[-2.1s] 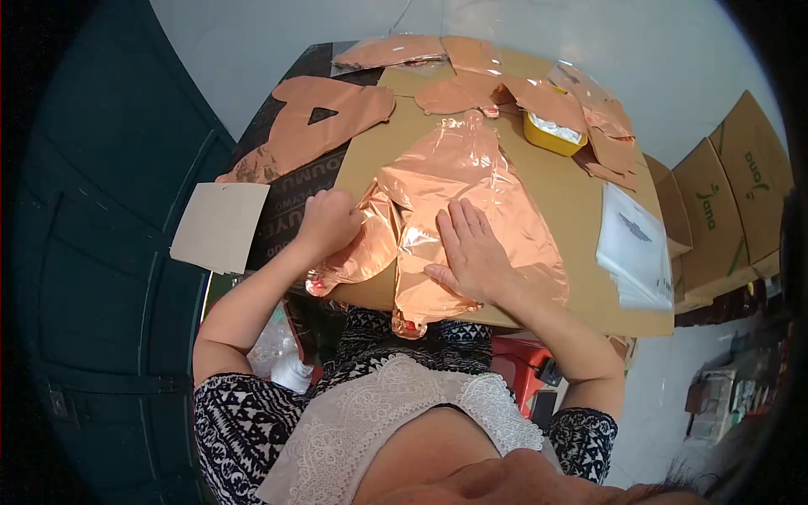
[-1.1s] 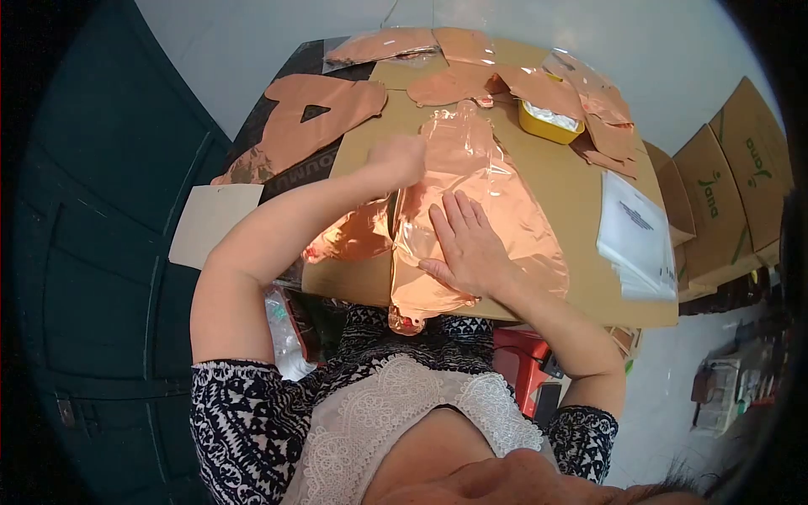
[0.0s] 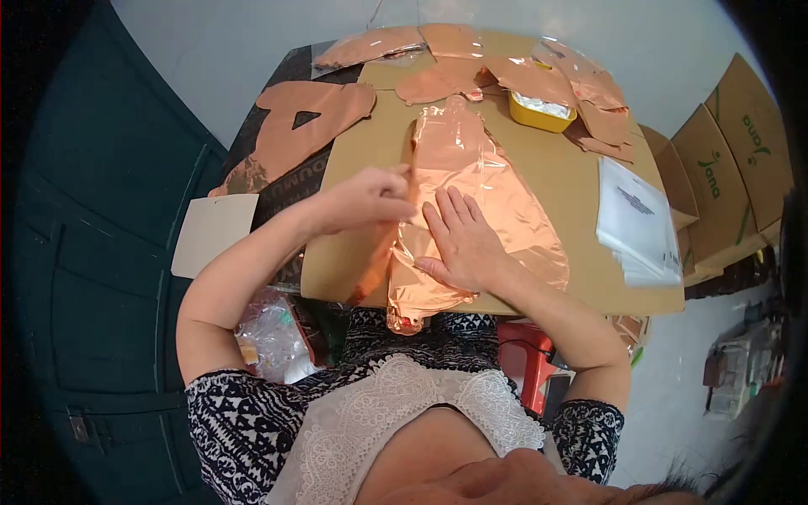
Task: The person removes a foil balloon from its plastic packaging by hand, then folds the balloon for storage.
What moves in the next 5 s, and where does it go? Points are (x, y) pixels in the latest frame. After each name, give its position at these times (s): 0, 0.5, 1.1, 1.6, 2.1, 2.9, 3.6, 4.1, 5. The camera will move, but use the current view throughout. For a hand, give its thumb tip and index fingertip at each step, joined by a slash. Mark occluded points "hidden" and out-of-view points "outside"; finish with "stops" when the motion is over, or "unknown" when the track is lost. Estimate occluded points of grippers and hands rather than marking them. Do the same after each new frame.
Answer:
left hand: (407, 214)/(393, 215) (413, 205)/(416, 160) (429, 214)/(431, 164) (429, 226)/(431, 164) unknown
right hand: (423, 261)/(434, 204) (430, 263)/(435, 205) (450, 241)/(441, 218) (417, 308)/(399, 262) (504, 297)/(488, 287) (446, 299)/(437, 256) (436, 366)/(426, 353) (553, 269)/(569, 259) (420, 269)/(399, 228)

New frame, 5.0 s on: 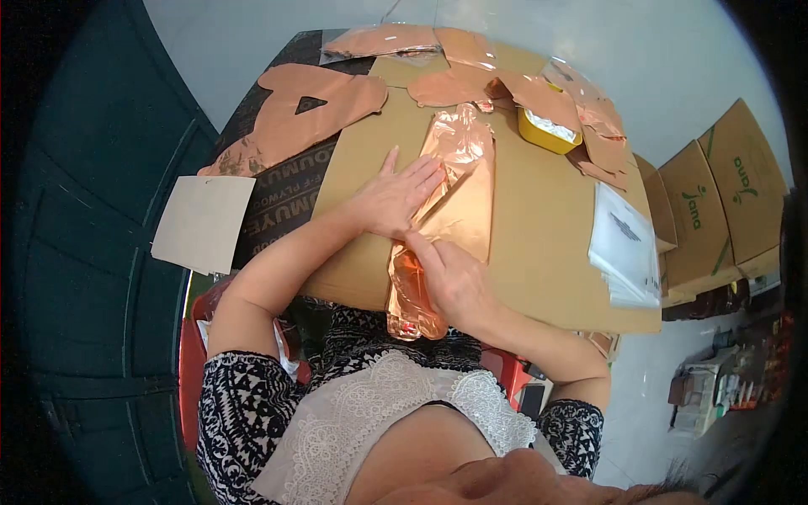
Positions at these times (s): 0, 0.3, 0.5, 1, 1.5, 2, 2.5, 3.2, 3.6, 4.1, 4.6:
left hand: (423, 235)/(439, 169) (413, 230)/(439, 168) (416, 237)/(439, 168) (408, 224)/(439, 169) (411, 216)/(439, 170) (420, 218)/(439, 167) (410, 202)/(438, 179) (392, 230)/(423, 222) (388, 230)/(422, 222) (383, 230)/(424, 221) (376, 244)/(410, 225)
right hand: (426, 273)/(413, 231) (465, 261)/(454, 232) (506, 218)/(511, 191) (481, 195)/(494, 162) (459, 248)/(467, 196) (457, 264)/(455, 203) (458, 263)/(455, 204) (468, 207)/(477, 169) (479, 183)/(489, 148) (446, 320)/(442, 274) (450, 308)/(446, 272)

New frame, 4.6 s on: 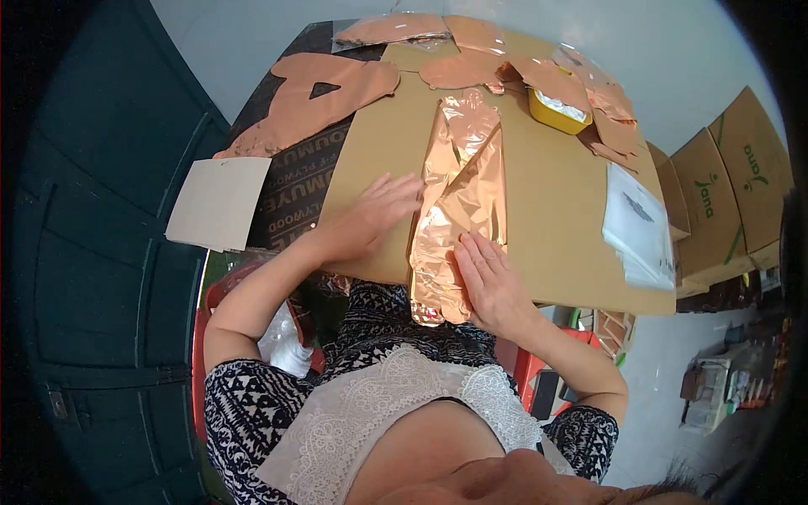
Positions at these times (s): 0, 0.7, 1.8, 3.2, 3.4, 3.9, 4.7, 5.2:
rose gold foil balloon: (462, 202) (463, 201) (466, 209) (462, 189) (457, 184) stops
left hand: (390, 221)/(425, 201) (389, 240)/(419, 227) (425, 250)/(429, 241) (423, 215)/(415, 217) (425, 212)/(423, 213) (432, 207)/(427, 210) (455, 220)/(457, 172) (463, 235)/(469, 184)
right hand: (467, 287)/(463, 247) (467, 289)/(455, 255) (471, 305)/(461, 273) (486, 239)/(499, 213) (491, 245)/(513, 205) (494, 241)/(518, 200) (494, 238)/(519, 190) (497, 229)/(523, 186)

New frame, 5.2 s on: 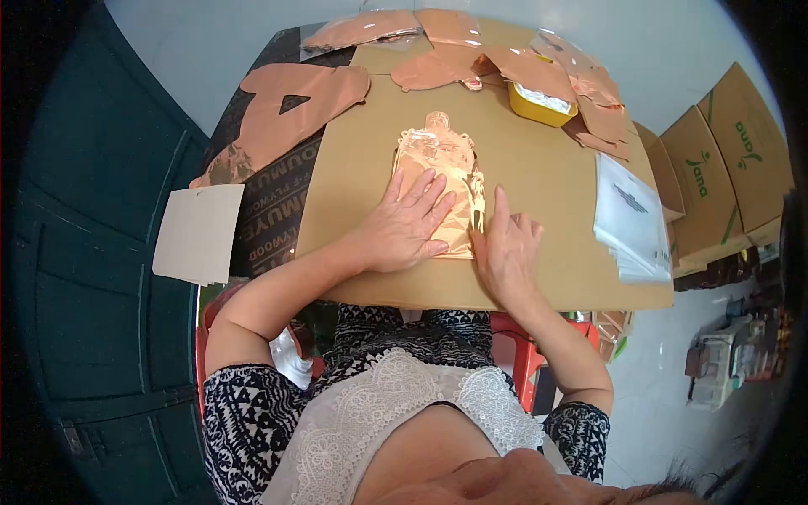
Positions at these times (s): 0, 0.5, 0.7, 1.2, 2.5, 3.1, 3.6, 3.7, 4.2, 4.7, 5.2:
rose gold foil balloon: (437, 192) (438, 194) (438, 224) (453, 293) (438, 291) (432, 292) (427, 292) (426, 292) (415, 280) (413, 277) (420, 282)
left hand: (444, 245)/(448, 191) (442, 248)/(445, 195) (439, 283)/(446, 225) (411, 334)/(418, 296) (389, 311)/(388, 316) (387, 307)/(384, 305) (391, 303)/(397, 300) (391, 303)/(400, 301) (381, 298)/(394, 293) (381, 300)/(393, 291) (385, 299)/(400, 292)
right hand: (479, 237)/(504, 190) (494, 289)/(498, 288) (488, 324)/(474, 342) (473, 313)/(456, 296) (452, 327)/(443, 304) (445, 322)/(432, 307) (443, 323)/(428, 312) (443, 323)/(428, 312) (454, 325)/(467, 320) (453, 315)/(456, 316) (454, 305)/(458, 292)

